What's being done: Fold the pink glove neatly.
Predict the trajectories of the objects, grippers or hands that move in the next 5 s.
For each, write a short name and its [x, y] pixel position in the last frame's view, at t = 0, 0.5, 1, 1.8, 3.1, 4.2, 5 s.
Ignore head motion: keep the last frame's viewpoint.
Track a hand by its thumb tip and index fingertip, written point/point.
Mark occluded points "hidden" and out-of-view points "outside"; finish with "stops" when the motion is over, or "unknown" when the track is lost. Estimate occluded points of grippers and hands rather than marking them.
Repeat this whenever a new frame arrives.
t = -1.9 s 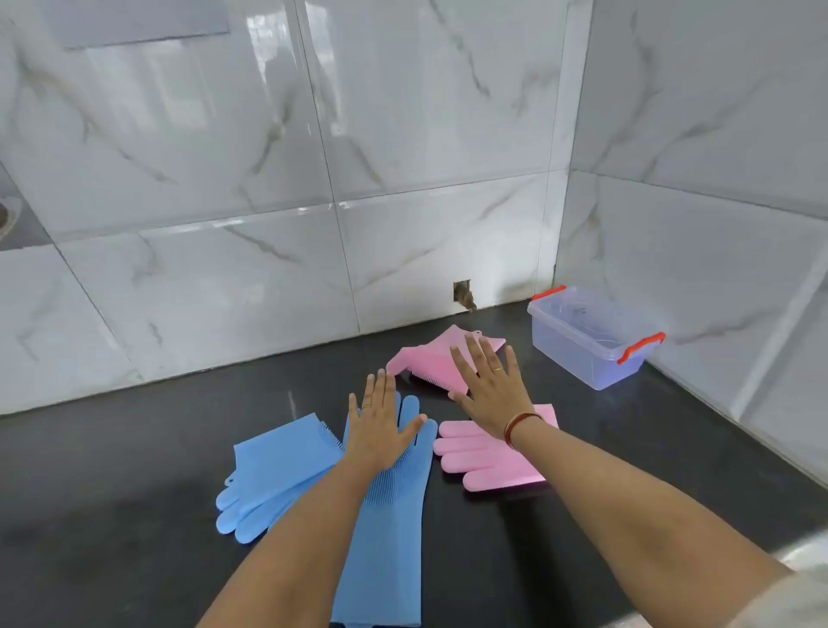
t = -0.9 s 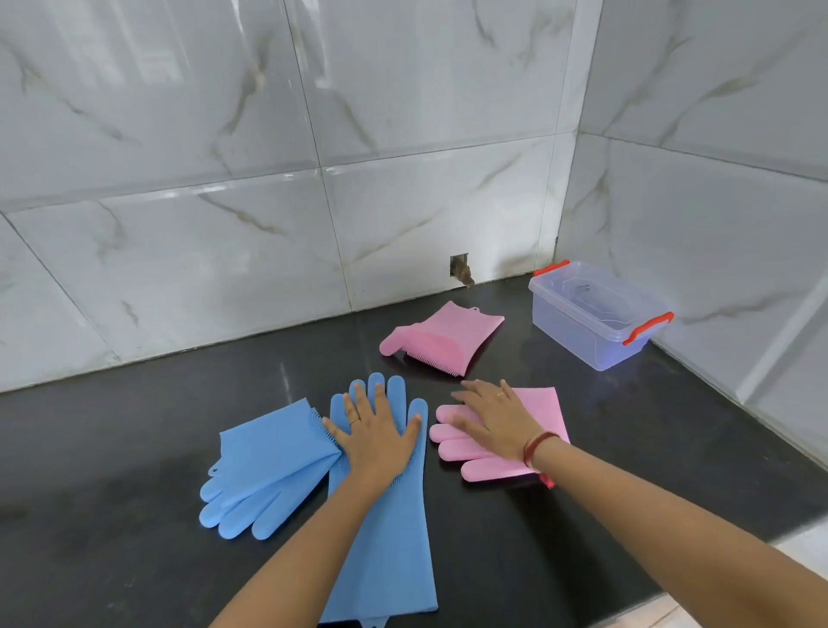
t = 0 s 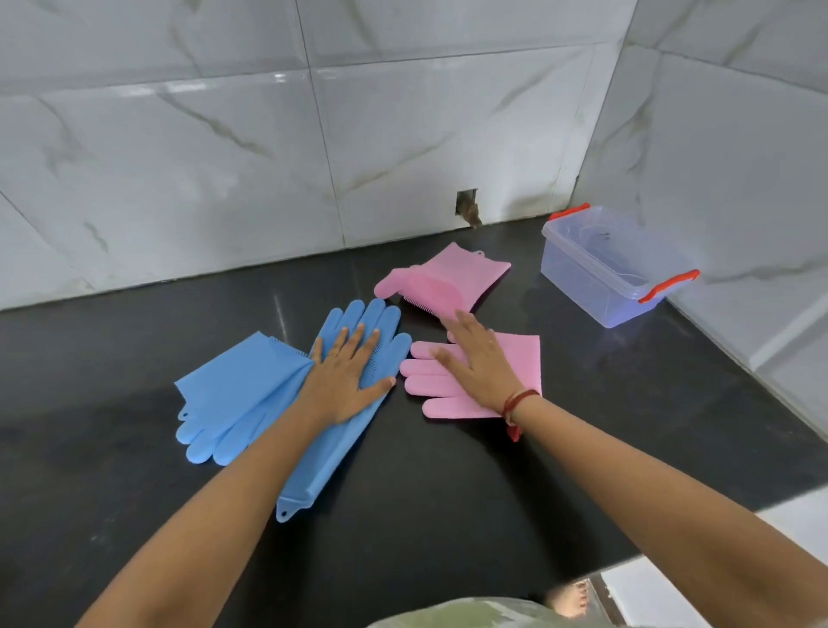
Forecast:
pink rubber glove: [476, 377] [479, 368] [520, 409] [473, 496] stops
pink rubber glove: [444, 281] [444, 281] [444, 281] [444, 281] [469, 180] [514, 457] [498, 446]
left hand: [390, 376]/[375, 327] [431, 397]/[444, 380] [451, 269]/[453, 288] [478, 338]/[458, 298] [395, 318]/[457, 330] [444, 372]/[441, 380] [421, 386]/[414, 373]
right hand: [434, 346]/[442, 316] [493, 401]/[480, 375] [502, 328]/[474, 345] [489, 361]/[512, 319] [487, 216]/[457, 190] [509, 375]/[524, 395] [495, 378]/[494, 370]

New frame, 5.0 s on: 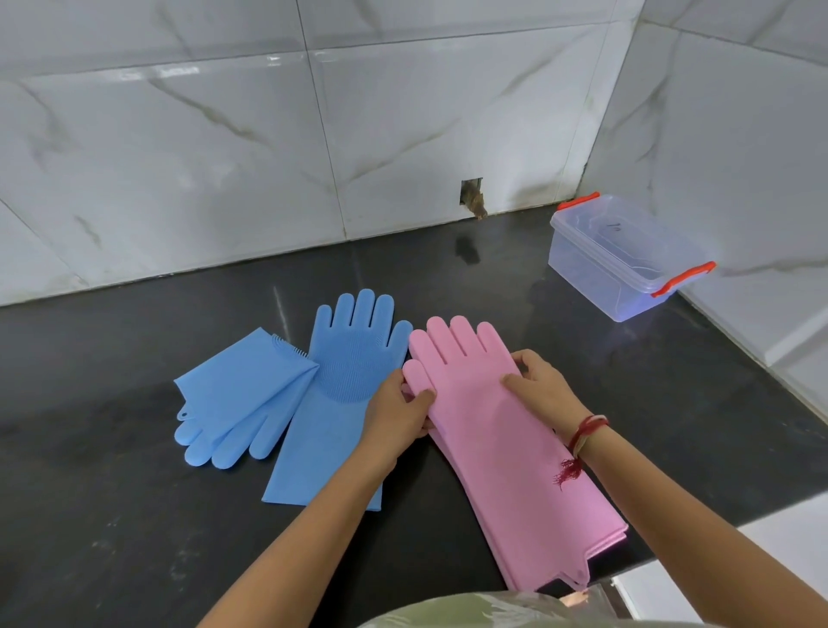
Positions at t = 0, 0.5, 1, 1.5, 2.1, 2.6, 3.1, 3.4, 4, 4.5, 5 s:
pink rubber glove: [507, 447] [505, 451] [508, 453] [498, 446] [498, 446] [505, 448] [493, 441] [482, 417] [469, 400] stops
left hand: [427, 384]/[420, 371] [427, 399]/[403, 365] [431, 394]/[396, 355] [380, 383]/[367, 365] [527, 562]/[532, 472] [510, 595]/[508, 519] [508, 566]/[497, 513] [503, 523]/[486, 438] [468, 433]/[456, 452] [455, 429]/[467, 464] [460, 455]/[478, 433]
right hand: [504, 376]/[501, 368] [504, 375]/[506, 366] [534, 416]/[543, 382] [495, 426]/[518, 378] [560, 464]/[566, 427] [605, 500]/[571, 485] [586, 455]/[568, 456] [532, 384]/[531, 397] [529, 382]/[538, 403] [524, 394]/[551, 423] [529, 406]/[505, 401]

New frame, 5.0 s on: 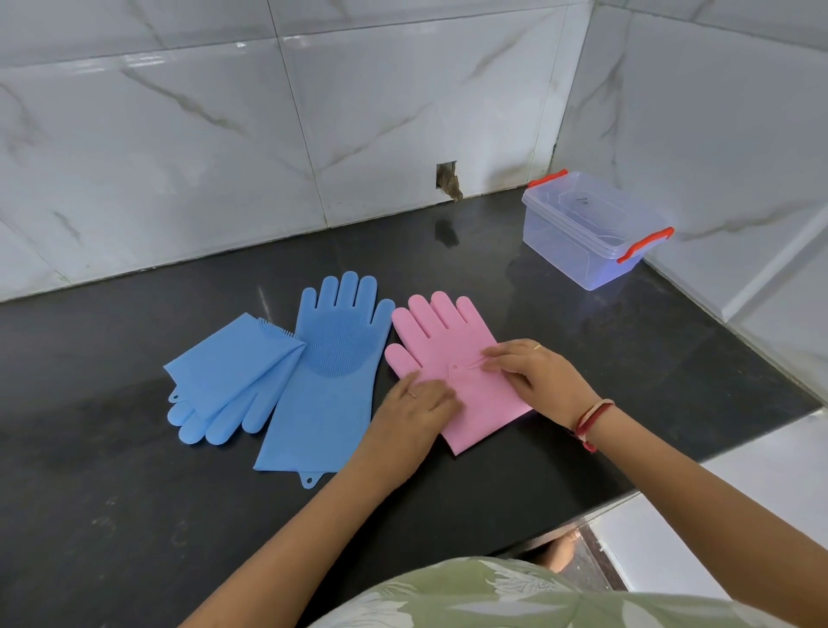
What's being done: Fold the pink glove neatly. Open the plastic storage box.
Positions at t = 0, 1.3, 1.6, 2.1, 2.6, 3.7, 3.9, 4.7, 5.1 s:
pink rubber glove: [455, 368] [441, 356] [439, 356] [431, 340] [430, 340] [455, 369] stops
left hand: [444, 416]/[460, 395] [421, 357]/[395, 347] [418, 355]/[389, 339] [468, 389]/[443, 327] [483, 404]/[442, 330] [602, 228]/[574, 200] [599, 229]/[573, 200] [565, 205]/[557, 187] [544, 177]/[535, 187]
right hand: [508, 368]/[485, 366] [481, 339]/[493, 353] [481, 339]/[492, 337] [437, 357]/[438, 323] [424, 361]/[432, 325] [655, 259]/[642, 255] [649, 278]/[650, 278] [580, 205]/[578, 195] [579, 205]/[578, 194]

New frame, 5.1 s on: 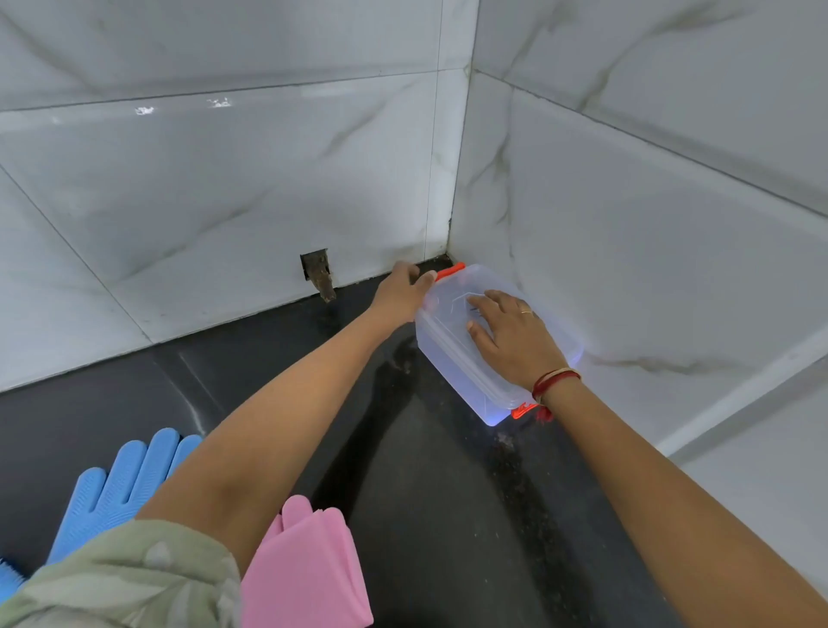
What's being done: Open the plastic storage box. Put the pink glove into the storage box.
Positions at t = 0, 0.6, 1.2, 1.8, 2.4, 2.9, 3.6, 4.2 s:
pink rubber glove: [307, 570] [307, 570] [307, 570] [307, 570] [307, 570] [307, 570] [296, 566] [304, 591]
clear plastic box lid: [498, 330] [495, 331] [493, 339] [500, 340] [573, 353] [615, 502] [602, 525] [602, 525]
left hand: [432, 273]/[426, 280] [416, 312]/[425, 312] [417, 302]/[419, 313] [430, 304]/[424, 312] [416, 294]/[421, 314] [403, 323]/[412, 340] outside outside
right hand: [472, 320]/[472, 298] [472, 321]/[472, 299] [457, 264]/[435, 261] [448, 277]/[428, 276] [624, 294]/[623, 273] [736, 576]/[725, 583] outside/[445, 618] outside

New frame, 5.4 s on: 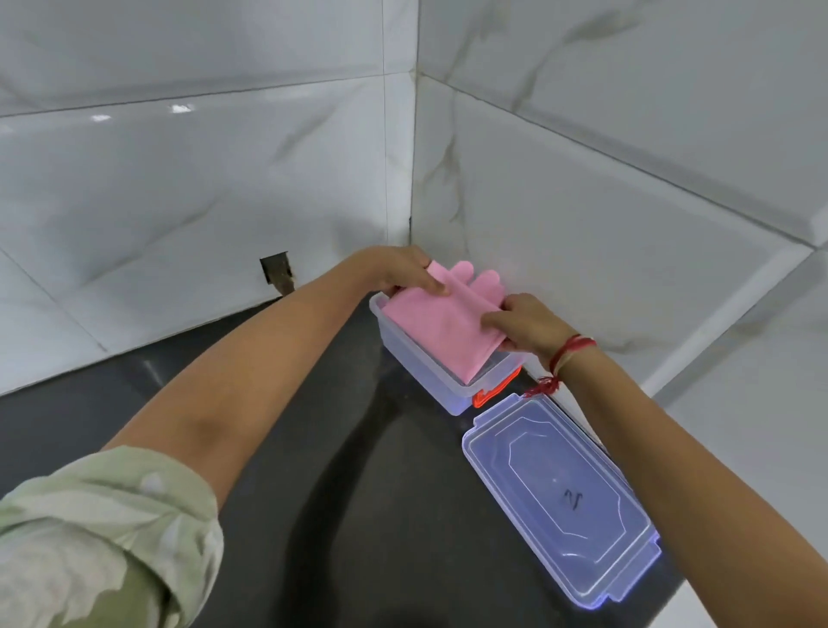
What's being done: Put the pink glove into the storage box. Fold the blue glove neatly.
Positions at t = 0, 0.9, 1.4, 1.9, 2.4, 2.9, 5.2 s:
pink rubber glove: [446, 319] [448, 352] [446, 346] [425, 373] stops
blue rubber glove: [291, 473] [291, 473] [291, 473] [291, 473] outside outside outside
blue rubber glove: outside outside outside outside outside outside [308, 584]
left hand: [449, 294]/[441, 291] [423, 310]/[425, 288] [433, 333]/[430, 320] [231, 489]/[192, 435] [156, 625]/[88, 562] [116, 613]/[123, 568] outside
right hand: [484, 321]/[480, 321] [477, 335]/[472, 322] [457, 353]/[459, 338] [301, 490]/[311, 442] [122, 600]/[165, 527] [134, 587]/[137, 595] outside

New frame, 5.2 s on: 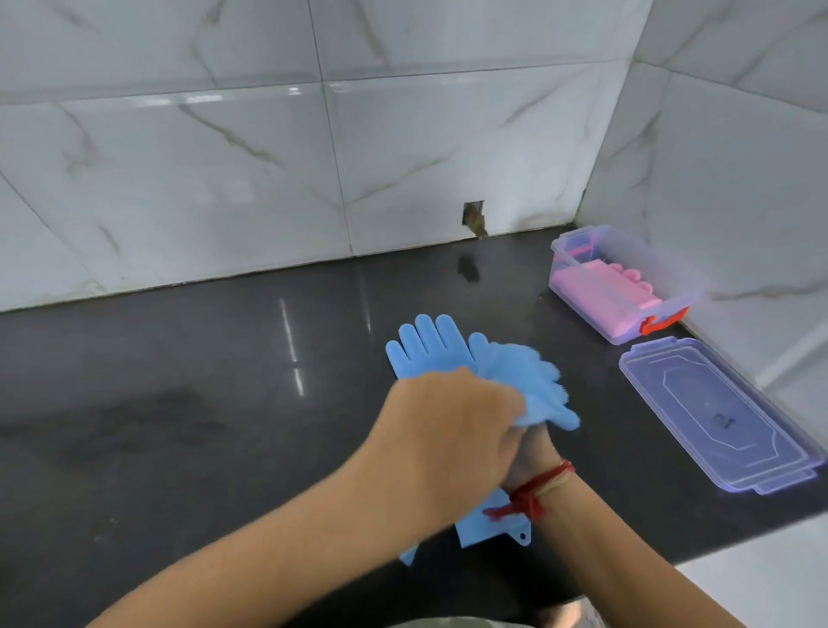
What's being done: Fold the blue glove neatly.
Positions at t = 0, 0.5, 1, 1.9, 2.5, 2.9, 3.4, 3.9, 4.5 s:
blue rubber glove: [517, 388] [489, 396] [469, 402] [463, 403] [473, 437] [473, 441] [475, 438] [469, 437] [466, 429]

